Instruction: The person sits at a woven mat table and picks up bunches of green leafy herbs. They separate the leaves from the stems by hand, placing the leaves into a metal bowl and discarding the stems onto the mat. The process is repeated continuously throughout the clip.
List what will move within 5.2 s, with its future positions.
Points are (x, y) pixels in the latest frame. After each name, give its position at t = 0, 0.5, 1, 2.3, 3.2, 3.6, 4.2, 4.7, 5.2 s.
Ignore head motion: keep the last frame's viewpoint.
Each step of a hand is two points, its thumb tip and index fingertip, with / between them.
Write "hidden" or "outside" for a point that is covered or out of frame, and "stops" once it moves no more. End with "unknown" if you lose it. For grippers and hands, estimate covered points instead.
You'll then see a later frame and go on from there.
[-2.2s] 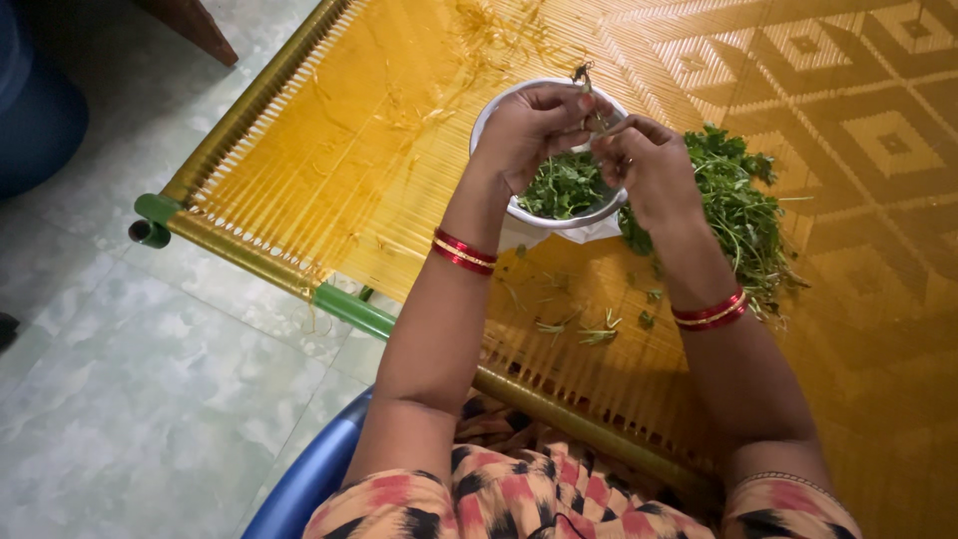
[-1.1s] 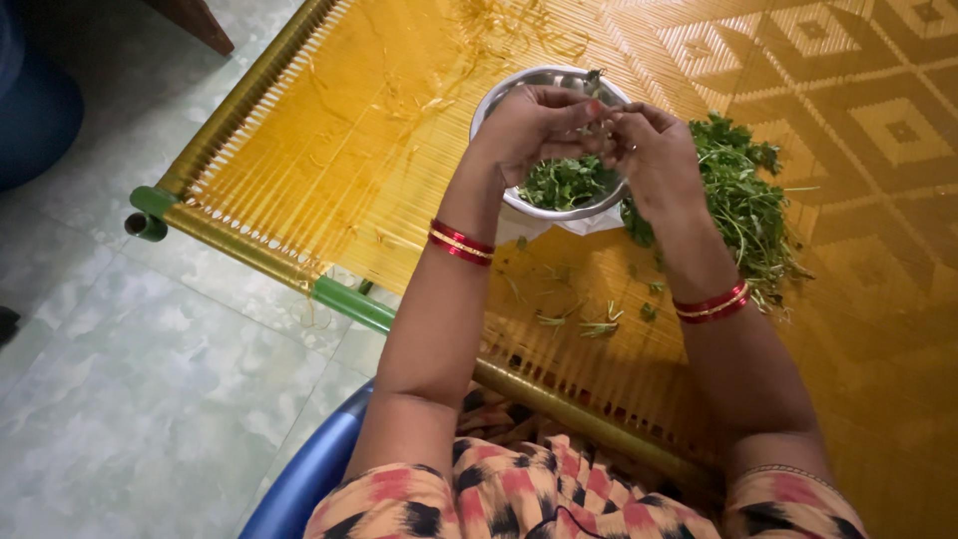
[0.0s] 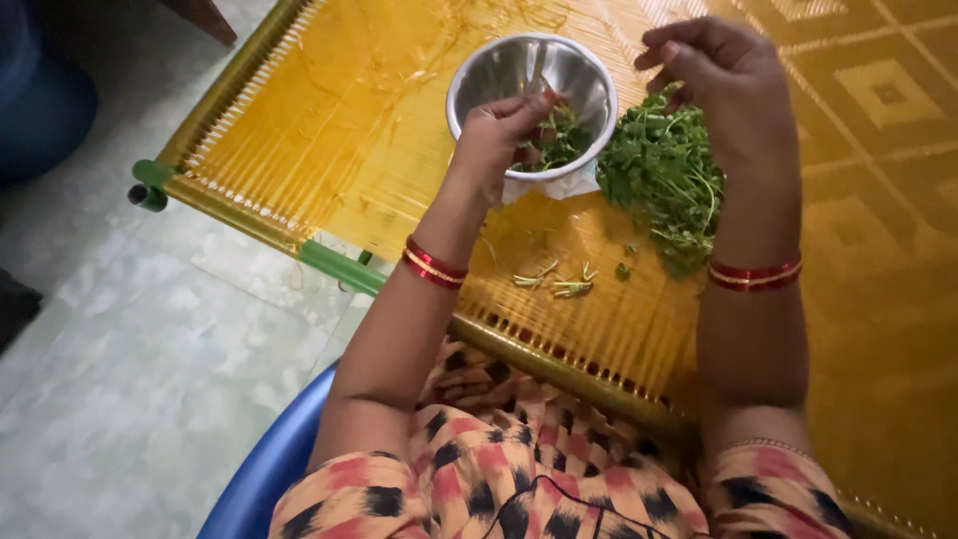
green herb sprig: (542, 108) (565, 70) (572, 70) (541, 84) hidden hidden hidden hidden hidden
green herb sprig: hidden hidden hidden hidden hidden hidden (725, 161) (635, 65) (582, 53)
left hand: (548, 101)/(559, 108) (552, 67)/(565, 71) (554, 66)/(566, 69) (524, 64)/(533, 70) (578, 218)/(555, 211) (657, 198)/(655, 193) (717, 179)/(714, 181) (625, 36)/(629, 27) outside
right hand: (672, 46)/(656, 38) (575, 82)/(574, 80) (580, 80)/(581, 78) (573, 98)/(569, 100) (599, 87)/(605, 76) (793, 20)/(783, 11) (837, 0)/(820, 7) (782, 12)/(764, 8) (630, 145)/(645, 104)

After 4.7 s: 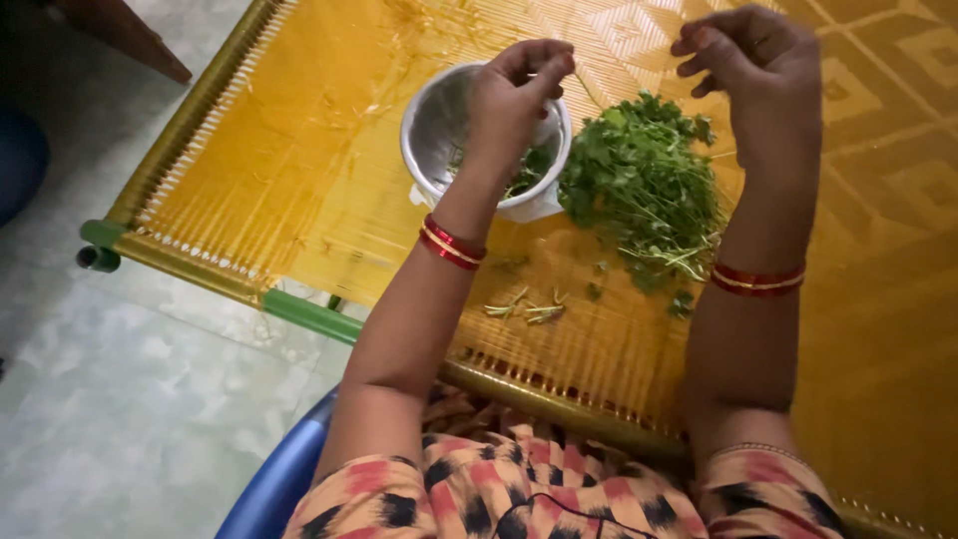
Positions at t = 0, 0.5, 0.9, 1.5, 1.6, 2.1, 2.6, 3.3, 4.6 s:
green herb sprig: (581, 87) (532, 78) (481, 91) (477, 88) (480, 88) (475, 66) (481, 63) (486, 66) (494, 83)
left hand: (568, 61)/(572, 53) (457, 16)/(460, 3) (445, 15)/(447, 3) (445, 14)/(441, 5) (445, 16)/(441, 7) (438, 16)/(435, 6) (435, 20)/(435, 10) (433, 35)/(433, 29) (448, 39)/(450, 35)
right hand: (706, 32)/(690, 29) (588, 160)/(598, 121) (587, 146)/(575, 92) (508, 120)/(496, 122) (508, 122)/(500, 122) (524, 117)/(517, 123) (536, 103)/(530, 112) (551, 97)/(546, 109) (522, 115)/(519, 112)

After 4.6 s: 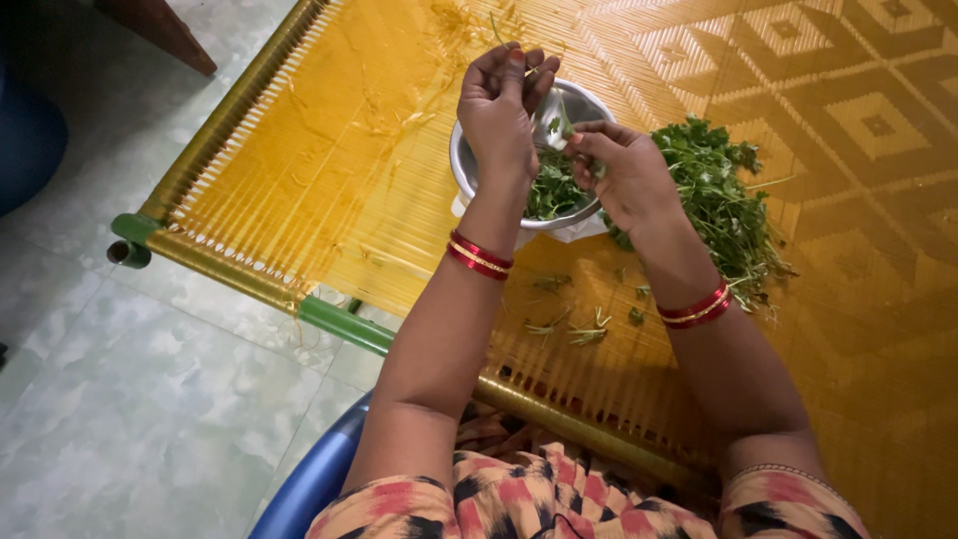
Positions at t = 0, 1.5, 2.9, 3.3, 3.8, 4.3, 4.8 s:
green herb sprig: (554, 102) (547, 71) (564, 109) (565, 104) (563, 86) (573, 121) (576, 127)
left hand: (513, 55)/(513, 50) (525, 59)/(529, 54) (553, 76)/(556, 76) (556, 80)/(557, 81) (555, 85)/(559, 82) (565, 107)/(568, 106) (569, 117)/(572, 116)
right hand: (580, 135)/(577, 132) (593, 137)/(589, 140) (588, 114)/(570, 121) (581, 118)/(572, 123) (593, 123)/(590, 129) (588, 130)/(573, 134) (585, 133)/(576, 136)

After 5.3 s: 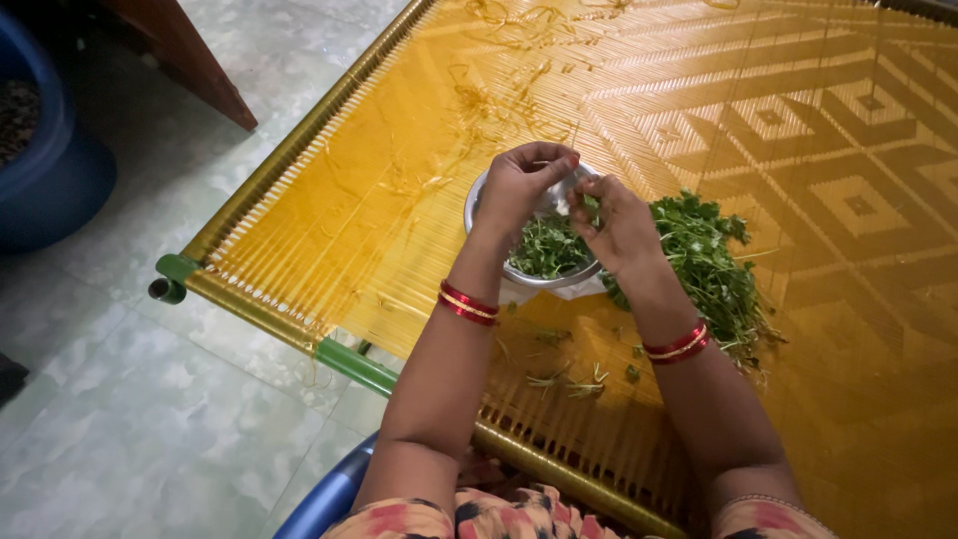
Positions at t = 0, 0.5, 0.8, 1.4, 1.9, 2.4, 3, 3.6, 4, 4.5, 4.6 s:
green herb sprig: (576, 156) (581, 171) (577, 177) (572, 172) (583, 178) (584, 178) hidden hidden hidden hidden hidden
left hand: (570, 162)/(573, 160) (575, 171)/(579, 166) (573, 164)/(577, 162) (567, 153)/(572, 152) (575, 166)/(581, 162) (578, 168)/(583, 164) (522, 257)/(500, 256) outside outside outside outside
right hand: (597, 183)/(587, 186) (592, 179)/(584, 183) (586, 180)/(579, 185) (588, 178)/(581, 181) (592, 177)/(582, 176) (592, 179)/(585, 181) (584, 177)/(578, 178) (596, 187)/(580, 179) (621, 245)/(603, 237) (681, 260)/(667, 248) (701, 253)/(696, 240)

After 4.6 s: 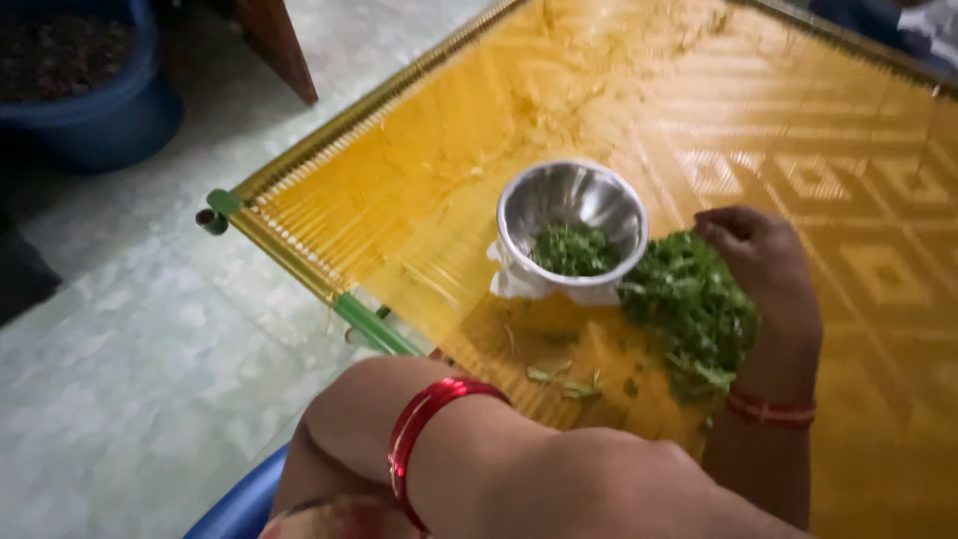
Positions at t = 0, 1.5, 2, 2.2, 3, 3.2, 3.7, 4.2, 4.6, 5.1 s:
long-stemmed herb sprig: hidden (672, 194) (612, 150) (584, 142) (567, 126) (564, 126) (561, 124) (543, 114) (549, 119) (539, 114)
left hand: (812, 505)/outside (653, 218)/(653, 216) (616, 143)/(618, 132) (580, 124)/(585, 114) (555, 114)/(562, 104) (555, 113)/(563, 103) (548, 110)/(554, 100) (534, 106)/(537, 96) (538, 106)/(543, 98) (528, 95)/(534, 95)
right hand: (705, 219)/(702, 209) (712, 184)/(704, 175) (715, 149)/(705, 142) (659, 156)/(648, 147) (578, 181)/(583, 150) (584, 174)/(579, 154) (584, 175)/(577, 155) (719, 202)/(710, 195) (572, 160)/(567, 152) (558, 168)/(549, 164)

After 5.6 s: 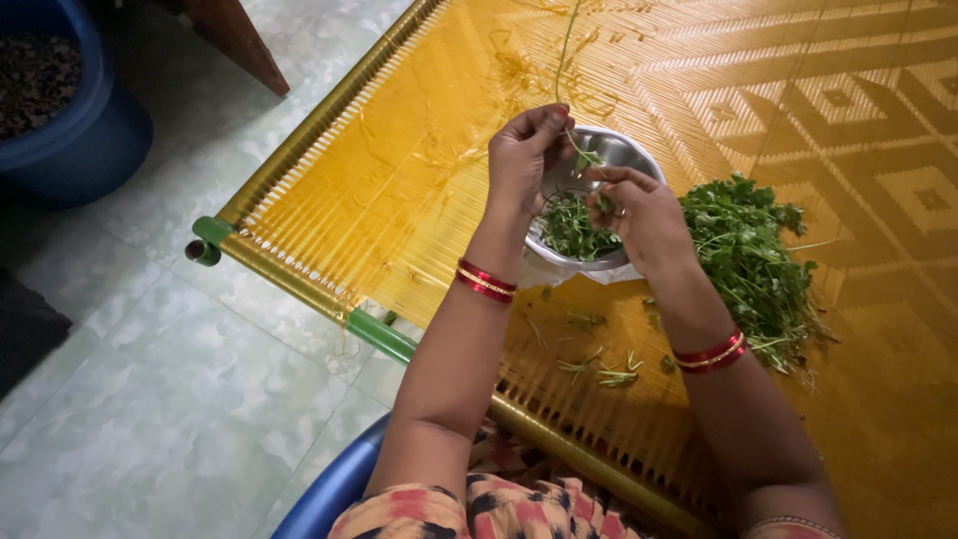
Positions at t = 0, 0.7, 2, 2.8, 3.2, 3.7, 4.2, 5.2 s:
long-stemmed herb sprig: (569, 132) (583, 128) (598, 133) (605, 131) (611, 128) (598, 123) (608, 128) (619, 126)
left hand: (558, 110)/(564, 110) (578, 121)/(580, 124) (595, 137)/(599, 135) (599, 133)/(603, 134) (607, 141)/(610, 142) (595, 129)/(598, 129) (607, 137)/(612, 140) (621, 147)/(625, 144)
right hand: (611, 186)/(598, 179) (620, 175)/(606, 183) (616, 178)/(608, 184) (632, 167)/(622, 168) (625, 172)/(620, 178) (638, 176)/(636, 179) (637, 165)/(624, 170) (642, 170)/(636, 174)

